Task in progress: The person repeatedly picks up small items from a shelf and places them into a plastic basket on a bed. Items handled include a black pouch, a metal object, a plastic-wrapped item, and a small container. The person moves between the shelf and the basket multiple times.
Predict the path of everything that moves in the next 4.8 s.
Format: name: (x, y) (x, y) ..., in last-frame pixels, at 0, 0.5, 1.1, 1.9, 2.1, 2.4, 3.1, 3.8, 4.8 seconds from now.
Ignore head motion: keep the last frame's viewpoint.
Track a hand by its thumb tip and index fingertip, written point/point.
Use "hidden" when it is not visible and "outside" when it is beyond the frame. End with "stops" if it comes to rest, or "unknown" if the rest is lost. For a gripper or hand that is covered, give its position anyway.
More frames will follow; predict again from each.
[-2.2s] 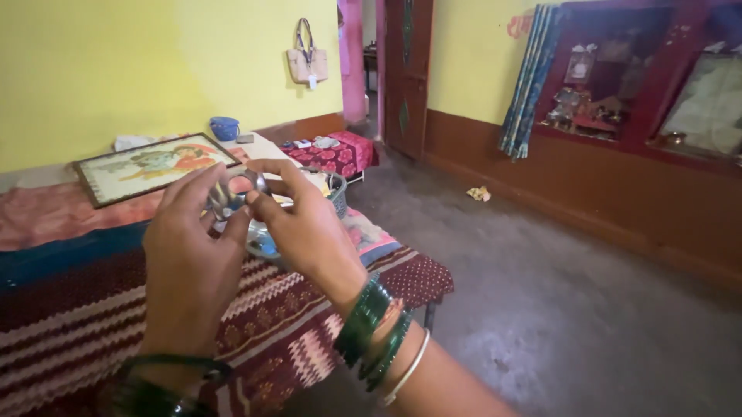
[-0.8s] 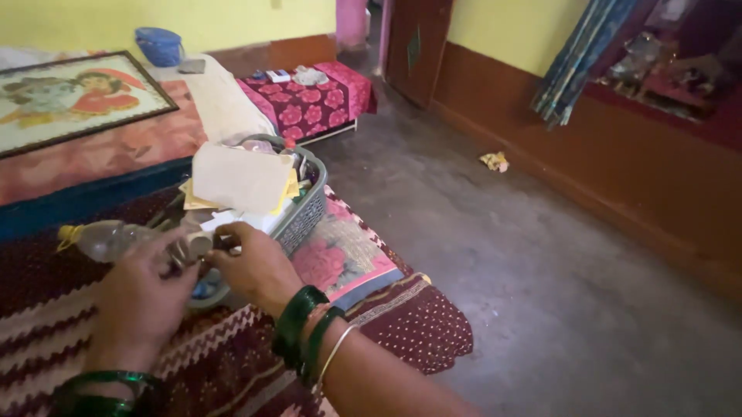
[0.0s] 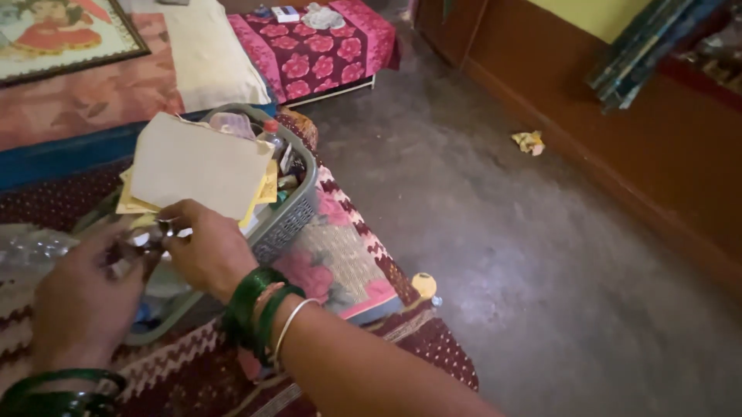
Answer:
small shiny metal ring-shaped object: (141, 240) (136, 225) (125, 216) hidden hidden hidden hidden hidden hidden
left hand: (149, 256)/(124, 226) (143, 232)/(125, 216) (135, 213)/(122, 214) (123, 219)/(108, 202) (117, 219)/(108, 208) (83, 204)/(88, 185) outside unknown
right hand: (164, 239)/(167, 214) (168, 234)/(147, 207) (154, 231)/(131, 206) (145, 245)/(130, 225) (147, 234)/(132, 216) (114, 211)/(102, 199) outside unknown

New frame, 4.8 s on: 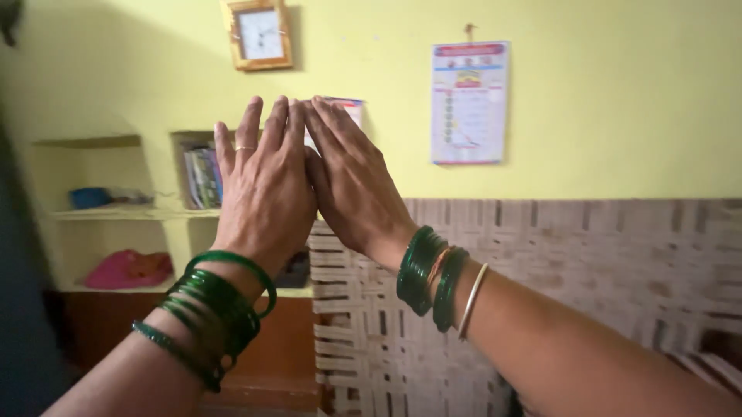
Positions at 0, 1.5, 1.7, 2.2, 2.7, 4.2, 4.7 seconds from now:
left hand: (301, 160)/(292, 104) (25, 150)/(12, 115) (40, 141)/(28, 112) (37, 149)/(28, 127) (32, 159)/(28, 140) (139, 197)/(140, 187) (151, 208)/(158, 201)
right hand: (308, 154)/(309, 104) (31, 142)/(28, 117) (43, 137)/(39, 114) (40, 146)/(39, 128) (35, 155)/(38, 140) (146, 201)/(153, 192) (151, 209)/(153, 203)

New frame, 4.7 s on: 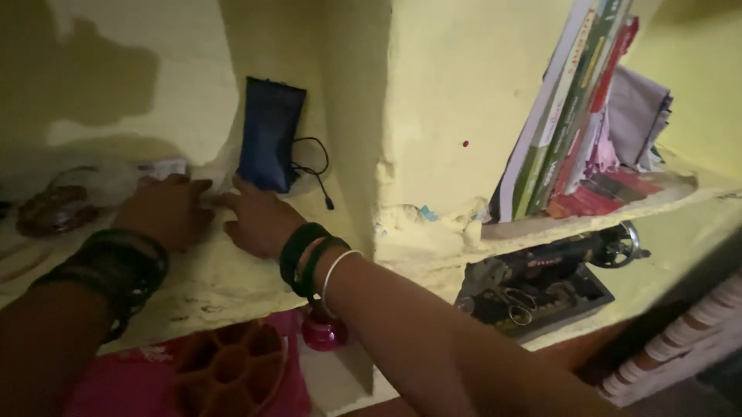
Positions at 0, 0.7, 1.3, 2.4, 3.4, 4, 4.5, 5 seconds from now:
round dark item wrapped in plastic: (169, 174) (200, 127) (325, 108) hidden hidden hidden hidden hidden
left hand: (210, 215)/(207, 182) (200, 121)/(199, 96) (325, 66)/(321, 92) unknown
right hand: (233, 228)/(214, 199) (196, 165)/(232, 103) (332, 119)/(336, 96) unknown

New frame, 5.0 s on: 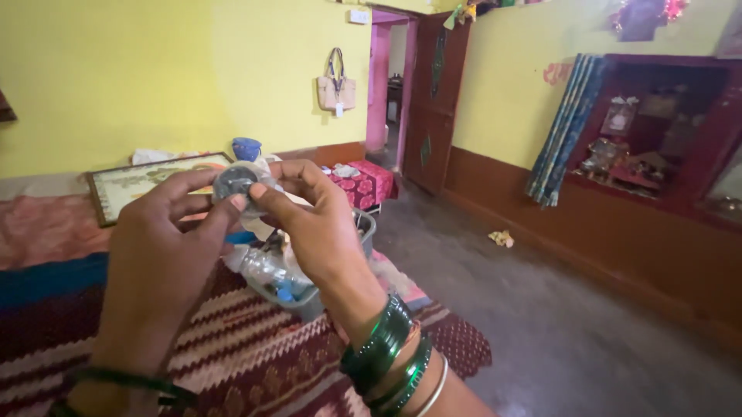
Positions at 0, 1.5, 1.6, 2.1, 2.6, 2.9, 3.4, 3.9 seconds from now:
round dark item wrapped in plastic: (241, 188) (250, 189) (253, 201) (274, 246) (267, 244) (270, 244) (270, 247) (275, 236)
left hand: (237, 200)/(223, 174) (247, 193)/(243, 186) (250, 207)/(248, 200) (274, 253)/(269, 245) (264, 254)/(257, 247) (267, 257)/(268, 249) (260, 250)/(257, 247) (270, 246)/(273, 237)
right hand: (258, 188)/(261, 173) (256, 188)/(260, 183) (260, 198)/(264, 193) (283, 237)/(280, 240) (275, 240)/(273, 237) (273, 245)/(272, 232) (279, 244)/(276, 241) (281, 230)/(280, 226)

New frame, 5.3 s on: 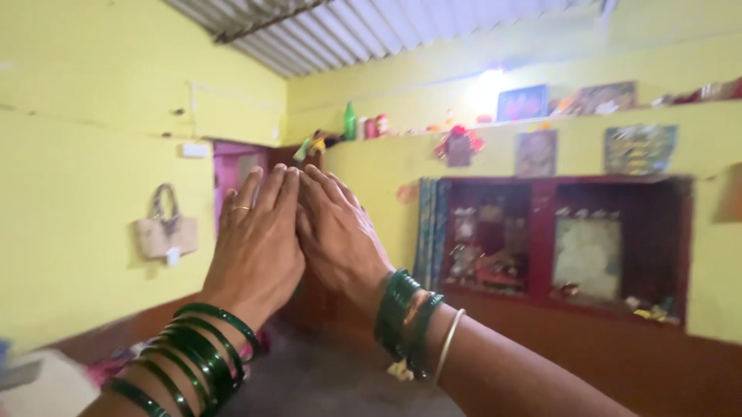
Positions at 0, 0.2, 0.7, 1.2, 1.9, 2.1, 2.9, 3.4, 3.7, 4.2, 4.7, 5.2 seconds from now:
left hand: (289, 227)/(289, 170) (397, 177)/(395, 124) (485, 151)/(491, 106) (517, 149)/(520, 115) (617, 157)/(619, 129) (637, 163)/(639, 137) (679, 161)/(680, 141) (717, 154)/(717, 136) (719, 151)/(718, 134) (710, 134)/(704, 125) (726, 121)/(725, 111) (726, 107)/(719, 99)
right hand: (300, 210)/(300, 169) (405, 165)/(407, 124) (504, 139)/(506, 105) (529, 144)/(530, 118) (624, 151)/(628, 128) (644, 158)/(648, 137) (683, 158)/(687, 141) (722, 151)/(724, 136) (722, 147)/(724, 134) (714, 133)/(717, 121) (736, 114)/(739, 101) (728, 107)/(723, 100)

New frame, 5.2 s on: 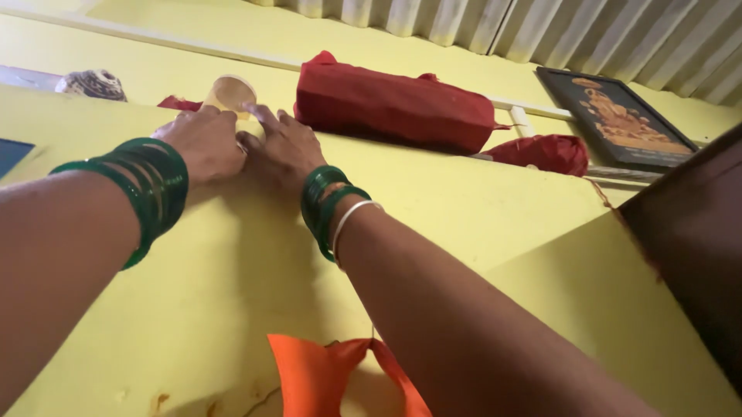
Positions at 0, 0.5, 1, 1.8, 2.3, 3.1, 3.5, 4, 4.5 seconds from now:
small translucent yellow container: (231, 98) (233, 91) (228, 84) (123, 45) outside hidden hidden hidden hidden
left hand: (234, 149)/(226, 129) (227, 134)/(199, 103) (229, 132)/(205, 106) (93, 41)/(74, 14) outside unknown
right hand: (247, 161)/(239, 136) (229, 133)/(211, 98) (228, 127)/(204, 97) (88, 60)/(174, 2) outside unknown

